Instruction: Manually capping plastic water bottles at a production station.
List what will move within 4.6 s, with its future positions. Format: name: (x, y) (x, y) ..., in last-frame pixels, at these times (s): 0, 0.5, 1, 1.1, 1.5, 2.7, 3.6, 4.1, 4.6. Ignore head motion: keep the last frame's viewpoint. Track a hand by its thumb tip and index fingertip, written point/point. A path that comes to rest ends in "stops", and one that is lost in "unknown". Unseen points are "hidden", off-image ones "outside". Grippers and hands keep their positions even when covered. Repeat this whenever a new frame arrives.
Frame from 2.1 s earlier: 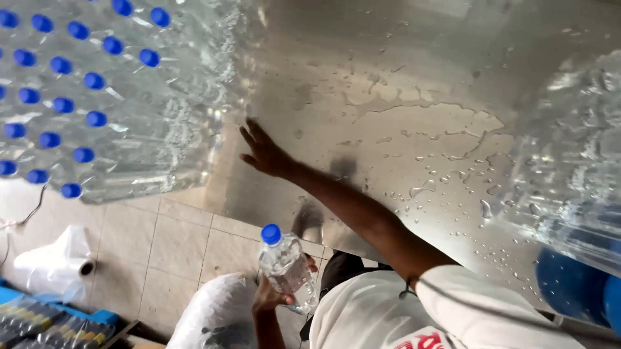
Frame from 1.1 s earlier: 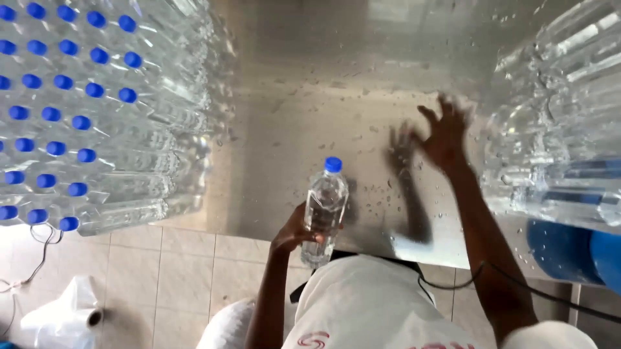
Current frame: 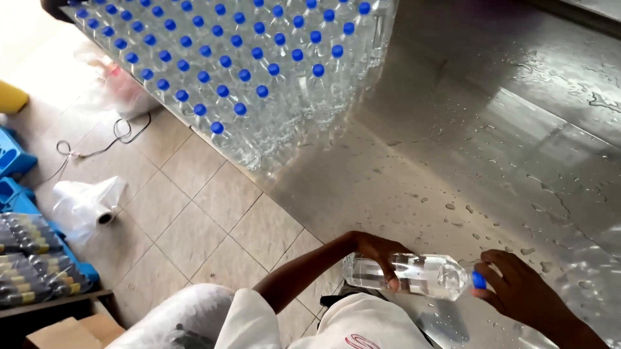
clear water bottle with blue cap: (412, 274) (413, 295) (414, 269) (412, 256) (347, 152) (301, 118) stops
clear water bottle with blue cap: hidden hidden hidden hidden hidden hidden outside outside (453, 280)
left hand: (394, 283)/(421, 271) (393, 284)/(417, 296) (410, 288)/(421, 248) (405, 276)/(420, 239) (363, 166)/(335, 142) (383, 195)/(385, 180) (496, 315)/(491, 297) outside/(564, 331) (465, 288)/(455, 282)
right hand: (472, 290)/(478, 270) (483, 307)/(486, 293) (466, 268)/(468, 289) (465, 262)/(470, 285) (510, 252)/(501, 279) (482, 258)/(463, 242) outside outside (546, 293)/(542, 286)

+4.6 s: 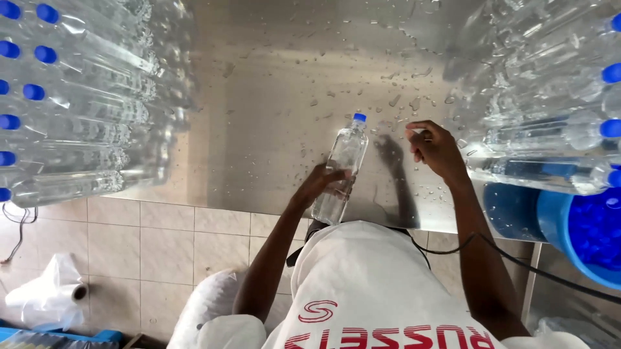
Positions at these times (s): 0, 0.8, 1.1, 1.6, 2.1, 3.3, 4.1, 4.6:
clear water bottle with blue cap: (342, 170) (326, 191) (334, 209) (350, 186) (342, 200) (327, 239) (323, 147) (132, 127)
left hand: (349, 173)/(347, 169) (321, 192)/(333, 174) (315, 215)/(339, 206) (341, 213)/(339, 167) (326, 218)/(351, 200) (324, 226)/(357, 233) (330, 162)/(314, 130) (154, 116)/(116, 136)
right hand: (408, 135)/(406, 129) (380, 164)/(363, 147) (396, 184)/(400, 169) (399, 145)/(420, 162) (412, 171)/(392, 152) (381, 224)/(396, 197) (391, 115)/(411, 153) (379, 153)/(392, 175)

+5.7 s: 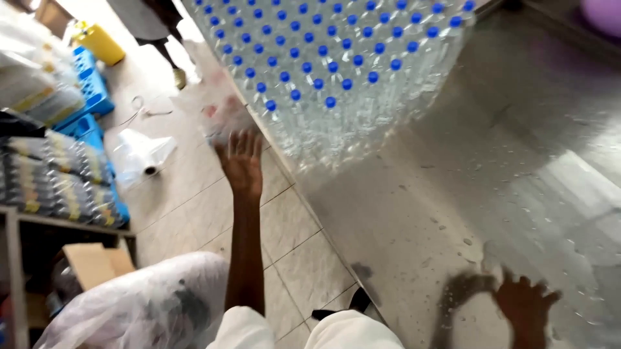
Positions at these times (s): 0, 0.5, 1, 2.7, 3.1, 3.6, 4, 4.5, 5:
clear water bottle with blue cap: hidden hidden hidden hidden outside (450, 309) (440, 302) (456, 312) (467, 343)
left hand: (214, 144)/(234, 131) (389, 11)/outside (441, 53)/(468, 54) outside outside (464, 306)/(465, 309) (460, 300)/(457, 300) (478, 317)/(474, 310) (452, 342)/outside

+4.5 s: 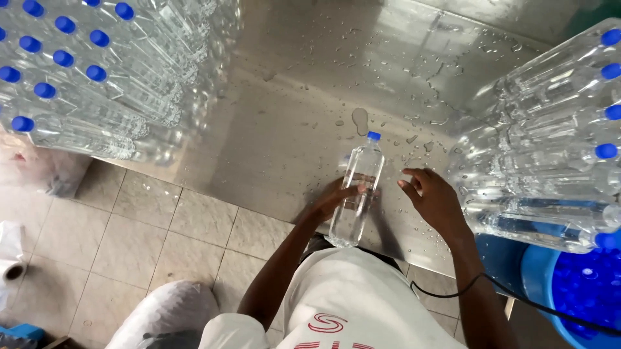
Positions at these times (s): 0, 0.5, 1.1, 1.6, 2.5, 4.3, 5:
clear water bottle with blue cap: (356, 192) (370, 220) (371, 260) (374, 223) (412, 249) (135, 128) (130, 128)
left hand: (370, 186)/(369, 178) (356, 224)/(392, 213) (356, 242)/(385, 251) (381, 239)/(383, 201) (410, 249)/(422, 232) (165, 109)/(128, 139) (166, 108)/(129, 147)
right hand: (403, 183)/(404, 173) (430, 195)/(415, 182) (432, 226)/(433, 225) (436, 167)/(442, 203) unknown

